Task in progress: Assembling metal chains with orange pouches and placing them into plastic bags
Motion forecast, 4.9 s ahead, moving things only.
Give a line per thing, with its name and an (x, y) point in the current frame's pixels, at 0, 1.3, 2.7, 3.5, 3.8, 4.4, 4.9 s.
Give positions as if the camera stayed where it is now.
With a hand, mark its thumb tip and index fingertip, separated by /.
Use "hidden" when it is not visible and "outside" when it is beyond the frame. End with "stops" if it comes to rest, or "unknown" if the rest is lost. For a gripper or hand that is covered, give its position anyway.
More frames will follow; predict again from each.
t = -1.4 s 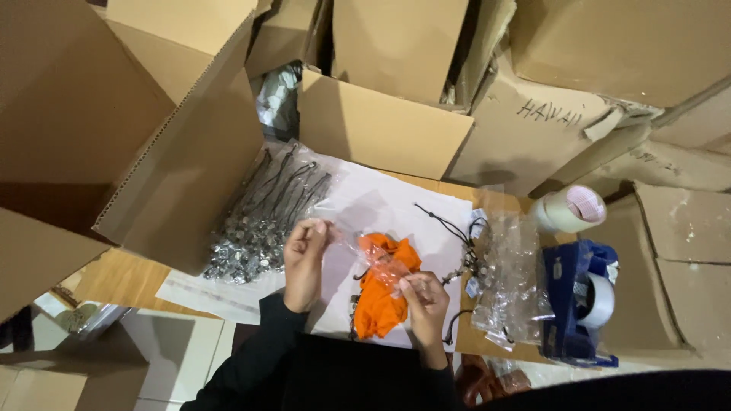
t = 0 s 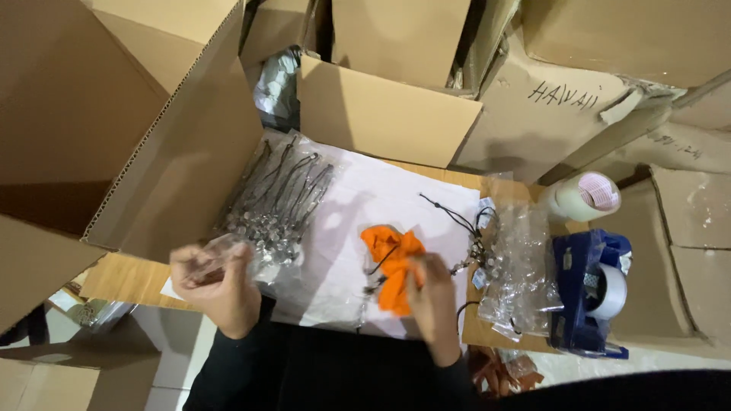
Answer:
clear plastic bag: (228, 253) (291, 238) (291, 262) (363, 230) (360, 244) (337, 282) (333, 275)
orange cloth pouch: (394, 265) (400, 242) (439, 225) (409, 207) stops
metal bead chain with black cord: (367, 296) (431, 268) (588, 94) (398, 228) (414, 236) (382, 253) (378, 246)
left hand: (242, 244)/(209, 260) (291, 223)/(297, 221) (312, 252)/(293, 226) (393, 250)/(380, 209) (381, 257)/(376, 236) (367, 239)/(365, 228) (356, 223)/(348, 223)
right hand: (413, 271)/(403, 261) (439, 279)/(435, 263) outside (445, 196)/(471, 211) (469, 194)/(507, 203) (401, 260)/(408, 257) (412, 291)/(415, 274)

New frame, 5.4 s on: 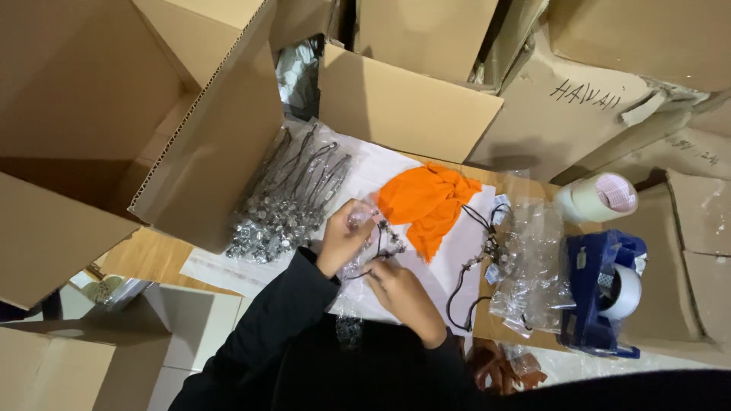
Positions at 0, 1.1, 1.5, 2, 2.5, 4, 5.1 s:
clear plastic bag: (353, 274) (367, 261) (363, 241) (358, 243) (359, 247) (360, 240) (358, 240)
metal bead chain with black cord: (391, 242) (372, 215) (376, 215) (388, 230) (388, 229) (388, 235) (392, 242)
left hand: (376, 218)/(371, 212) (392, 239)/(393, 233) (386, 233)/(380, 224) (376, 222)/(367, 212) (379, 227)/(371, 214) (381, 235)/(372, 223) (383, 235)/(378, 222)
right hand: (368, 277)/(368, 271) (389, 241)/(396, 230) (399, 236)/(397, 231) (391, 239)/(386, 238) (393, 238)/(392, 233) (383, 241)/(384, 231) (385, 239)/(386, 228)

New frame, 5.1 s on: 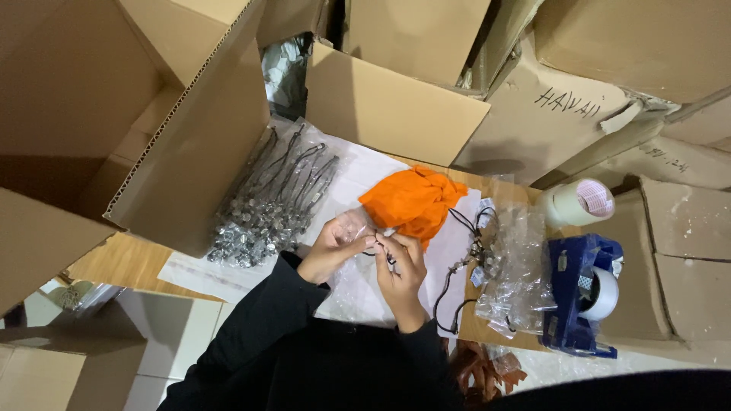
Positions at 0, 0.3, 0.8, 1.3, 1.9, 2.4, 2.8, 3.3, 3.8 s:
clear plastic bag: (351, 245) (349, 247) (354, 250) (352, 256) (357, 269) (359, 252) stops
metal bead chain with black cord: (385, 248) (387, 252) (382, 253) (391, 255) (409, 264) (405, 248) (396, 251) (391, 260) (422, 260)
left hand: (376, 240)/(370, 227) (375, 240)/(366, 230) (381, 258)/(373, 254) (376, 252)/(365, 247) (383, 274)/(374, 268) (379, 251)/(374, 243) (379, 248)/(371, 244) (378, 251)/(380, 240) (375, 246)/(377, 224)
right hand: (378, 244)/(379, 234) (379, 243)/(379, 233) (396, 252)/(401, 247) (420, 269)/(431, 271) (502, 249)/(521, 267) (501, 251)/(509, 261) (420, 247)/(431, 232) (381, 259)/(375, 243) (431, 266)/(425, 256)

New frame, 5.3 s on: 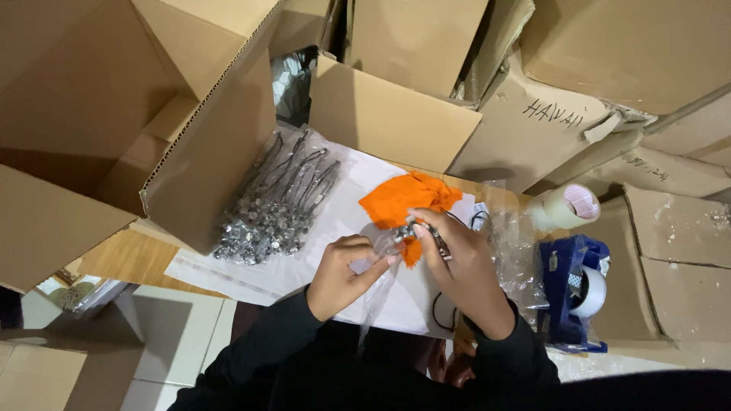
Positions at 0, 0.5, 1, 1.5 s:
metal bead chain with black cord: (411, 232) (411, 230) (409, 252) (401, 254)
left hand: (394, 256)/(373, 274) (396, 258)/(375, 273) (404, 272)/(395, 280) (390, 264)/(395, 268)
right hand: (420, 226)/(408, 212) (416, 226)/(404, 213) (413, 263)/(398, 243) (400, 270)/(398, 244)

